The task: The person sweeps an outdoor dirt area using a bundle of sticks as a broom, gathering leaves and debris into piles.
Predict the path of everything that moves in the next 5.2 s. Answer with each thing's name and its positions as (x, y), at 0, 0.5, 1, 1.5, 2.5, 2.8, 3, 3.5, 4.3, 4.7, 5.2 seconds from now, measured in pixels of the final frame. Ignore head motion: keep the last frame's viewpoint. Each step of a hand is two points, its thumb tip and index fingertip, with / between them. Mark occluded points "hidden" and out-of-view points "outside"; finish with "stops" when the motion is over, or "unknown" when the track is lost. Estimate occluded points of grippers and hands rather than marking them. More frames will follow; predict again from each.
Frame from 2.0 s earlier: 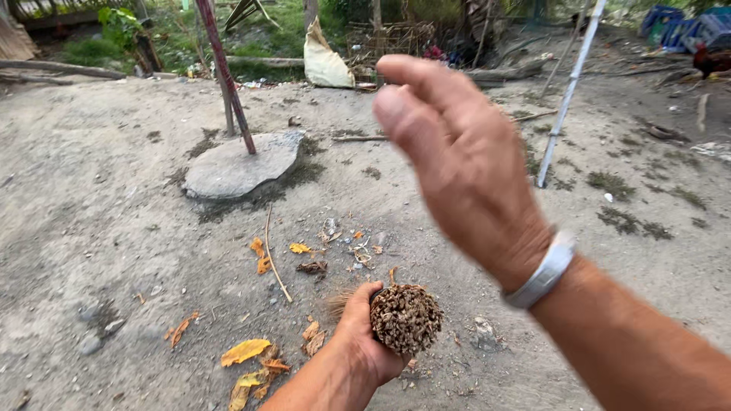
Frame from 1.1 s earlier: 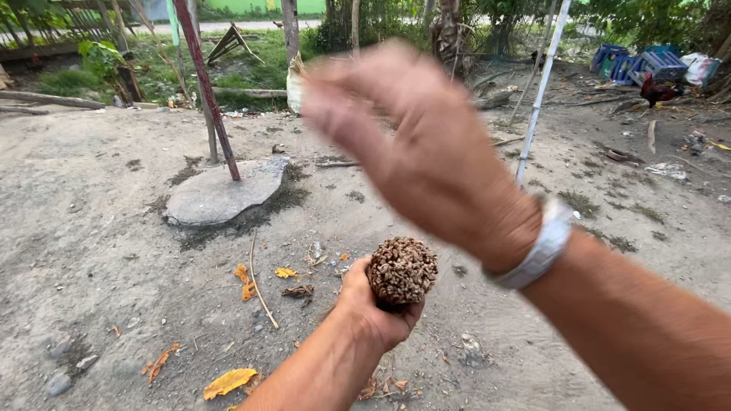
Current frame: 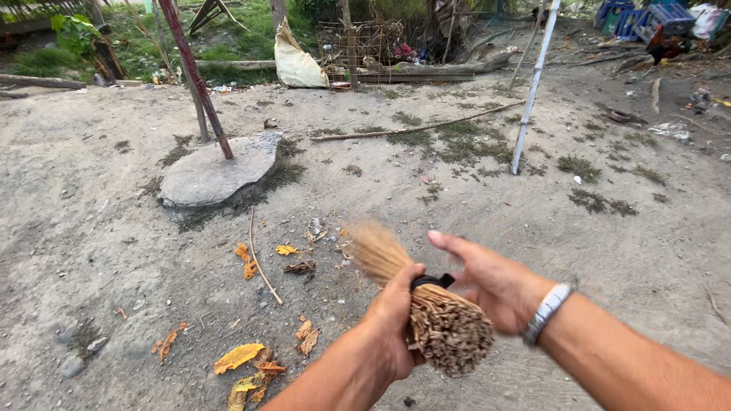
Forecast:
stick bundle broom: (420, 303) (467, 294) (462, 301) (457, 309) (430, 294) (423, 296) (427, 286) (443, 320) (507, 388) (522, 360) (556, 349)
left hand: (419, 262)/(447, 289) (488, 148)/(453, 94) (533, 201)/(485, 141) (452, 207)/(444, 217) (415, 269)/(446, 270) (422, 260)/(460, 261) (418, 261)/(458, 258) (440, 295)/(445, 305) (520, 358)/(531, 390) (560, 361)/(536, 372) (569, 324)/(590, 356)
right hand: (434, 236)/(435, 266) (449, 241)/(431, 259) (445, 241)/(425, 262) (442, 267)/(433, 286) (442, 139)/(436, 131) (391, 186)/(383, 191) (419, 146)/(402, 137) (450, 301)/(445, 319) (496, 364)/(487, 378) (533, 380)/(527, 400) (550, 348)/(549, 365)

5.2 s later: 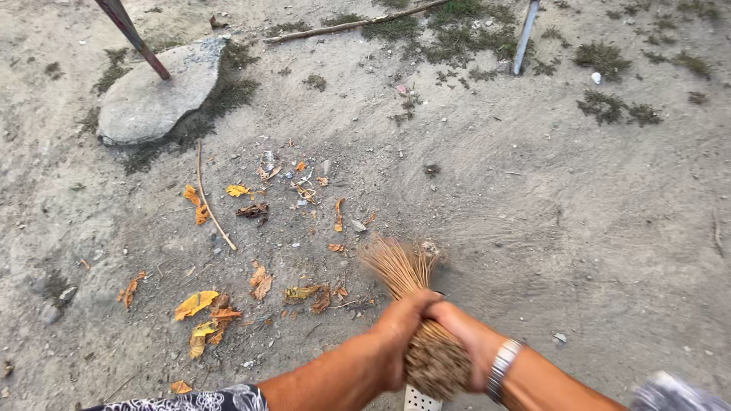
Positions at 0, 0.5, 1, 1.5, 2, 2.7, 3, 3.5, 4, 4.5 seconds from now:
stick bundle broom: (420, 320) (405, 285) (395, 258) (310, 244) (246, 219) (238, 171) (273, 126) (239, 99) (205, 111) (198, 101)
long thin twig: (204, 200) (204, 200) (204, 200) (204, 200) (204, 200) (204, 200) (204, 200) (204, 200) (204, 200) (145, 105)
ragged orange leaf: (195, 204) (195, 204) (195, 204) (195, 204) (195, 204) (195, 204) (195, 204) (195, 204) (195, 204) (59, 85)
dark brown shriveled leaf: (252, 211) (252, 211) (252, 211) (252, 211) (252, 211) (252, 211) (252, 211) (252, 211) (128, 114) (69, 318)
left hand: (439, 293)/(456, 327) (405, 264)/(412, 283) (409, 239)/(412, 257) (324, 225)/(323, 239) (257, 198)/(272, 218) (242, 148)/(253, 167) (271, 106)/(288, 126) (237, 77)/(249, 96) (209, 88)/(229, 104) (187, 85)/(206, 93)
right hand: (417, 316)/(407, 338) (384, 282)/(372, 299) (394, 261)/(376, 277) (325, 249)/(305, 268) (253, 221)/(238, 238) (246, 173)/(235, 192) (265, 131)/(257, 144) (240, 102)/(234, 119) (215, 115)/(213, 129) (190, 108)/(190, 120)

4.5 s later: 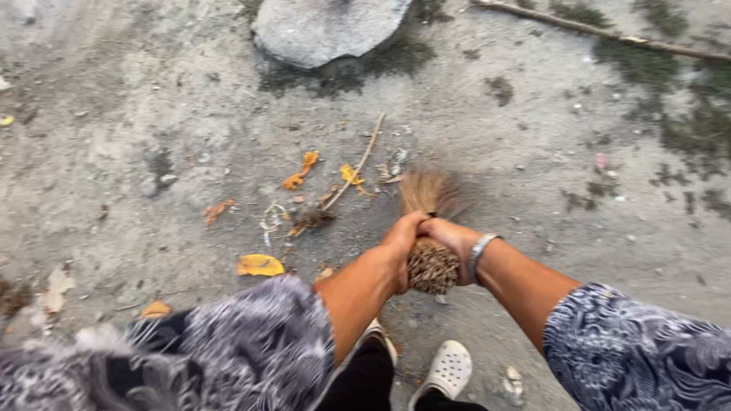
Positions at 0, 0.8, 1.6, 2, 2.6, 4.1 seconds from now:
stick bundle broom: (431, 236) (324, 190) (335, 132) (360, 84) (300, 34) (184, 58)
long thin twig: (361, 166) (169, 194) stops
ragged orange leaf: (300, 170) (149, 192) stops
left hand: (433, 216)/(448, 236) (321, 174)/(334, 189) (340, 107)/(354, 122) (355, 62)/(373, 84) (297, 14)/(316, 34) (172, 38)/(195, 50)
right hand: (414, 231)/(406, 248) (313, 195)/(312, 209) (329, 133)/(326, 154) (348, 91)/(342, 105) (291, 41)/(288, 59) (179, 61)/(186, 72)

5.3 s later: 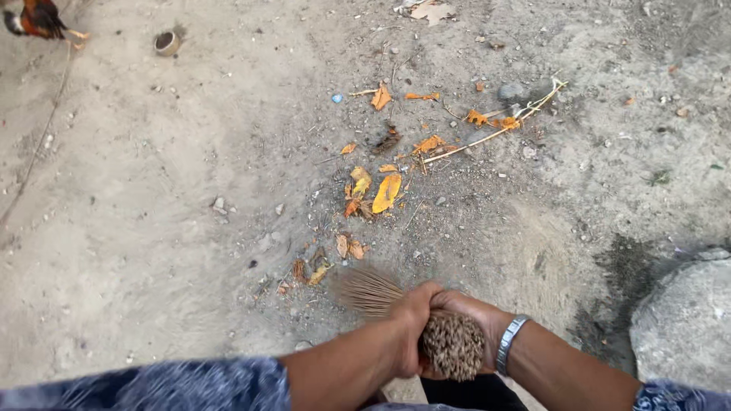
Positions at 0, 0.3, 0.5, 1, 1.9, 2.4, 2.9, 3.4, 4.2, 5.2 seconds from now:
stick bundle broom: (417, 316) (410, 265) (329, 281) (262, 314) (116, 380) (114, 331) (86, 322) (110, 300) (52, 337) (200, 265)
left hand: (442, 284)/(456, 310) (418, 257)/(429, 272) (337, 269)/(350, 277) (277, 290)/(295, 311) (103, 370)/(142, 378) (128, 300)/(148, 319) (89, 298)/(116, 310) (101, 290)/(132, 300) (50, 326)/(76, 342) (223, 247)/(230, 276)
right hand: (424, 301)/(409, 329) (403, 269)/(396, 278) (334, 282)/(322, 302) (263, 304)/(254, 328) (116, 377)/(99, 405) (115, 316)/(103, 334) (87, 316)/(74, 342) (103, 301)/(90, 320) (50, 335)/(33, 355) (211, 249)/(195, 257)

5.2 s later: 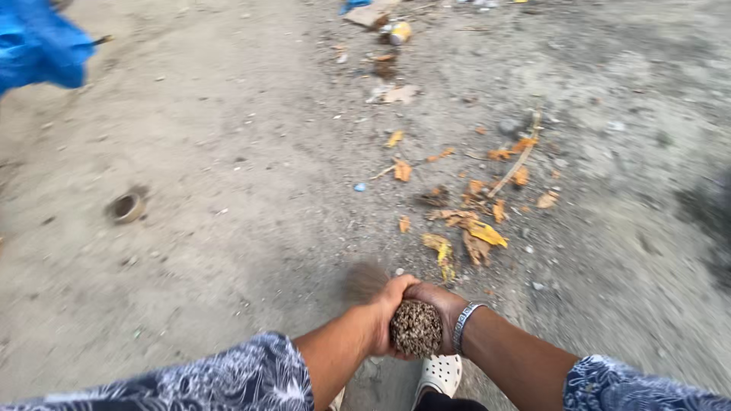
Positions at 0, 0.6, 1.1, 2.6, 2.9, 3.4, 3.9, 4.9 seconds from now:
stick bundle broom: (400, 311) (317, 297) (289, 273) (280, 265) (310, 269) (320, 259) (387, 285) (436, 305)
left hand: (417, 279)/(431, 305) (343, 272)/(350, 295) (308, 260)/(314, 286) (301, 244)/(310, 266) (327, 236)/(331, 263) (345, 233)/(348, 257) (411, 280)/(407, 296) (465, 300)/(455, 322)
right hand: (401, 290)/(390, 306) (327, 279)/(312, 294) (291, 270)/(266, 285) (282, 255)/(269, 268) (311, 245)/(297, 251) (328, 242)/(315, 253) (387, 273)/(365, 275) (431, 289)/(410, 292)

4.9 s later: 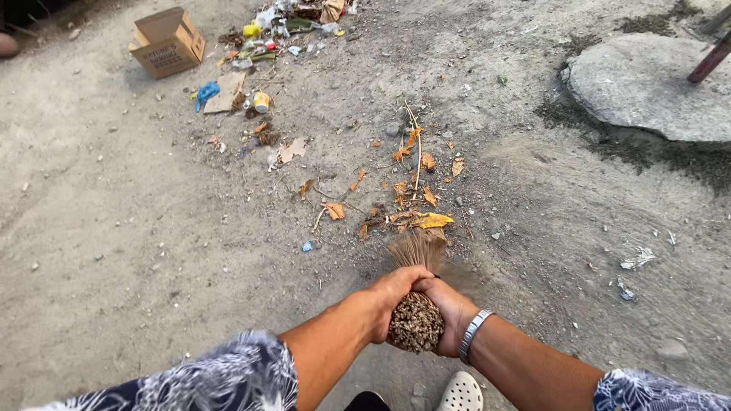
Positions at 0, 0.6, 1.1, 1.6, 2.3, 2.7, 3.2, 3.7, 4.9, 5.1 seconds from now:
stick bundle broom: (417, 295) (419, 280) (383, 273) (389, 258) (346, 258) (382, 246) (390, 257) (391, 233) (515, 249) (509, 234)
large yellow leaf: (432, 220) (431, 228) (412, 205) stops
crumpled yellow-green leaf: (400, 219) (387, 211) (372, 205) stops
left hand: (436, 276)/(439, 298) (435, 266)/(438, 285) (403, 252)/(400, 273) (400, 244)/(405, 273) (363, 241)/(361, 259) (397, 233)/(394, 262) (399, 248)/(400, 273) (404, 228)/(399, 238) (529, 235)/(526, 264) (535, 221)/(540, 258)
right hand: (407, 284)/(392, 297) (410, 272)/(397, 279) (381, 258)/(366, 268) (379, 257)/(364, 260) (344, 247)/(324, 251) (377, 243)/(358, 248) (387, 258)/(370, 263) (399, 243)/(376, 251) (497, 239)/(483, 245) (503, 236)/(486, 246)

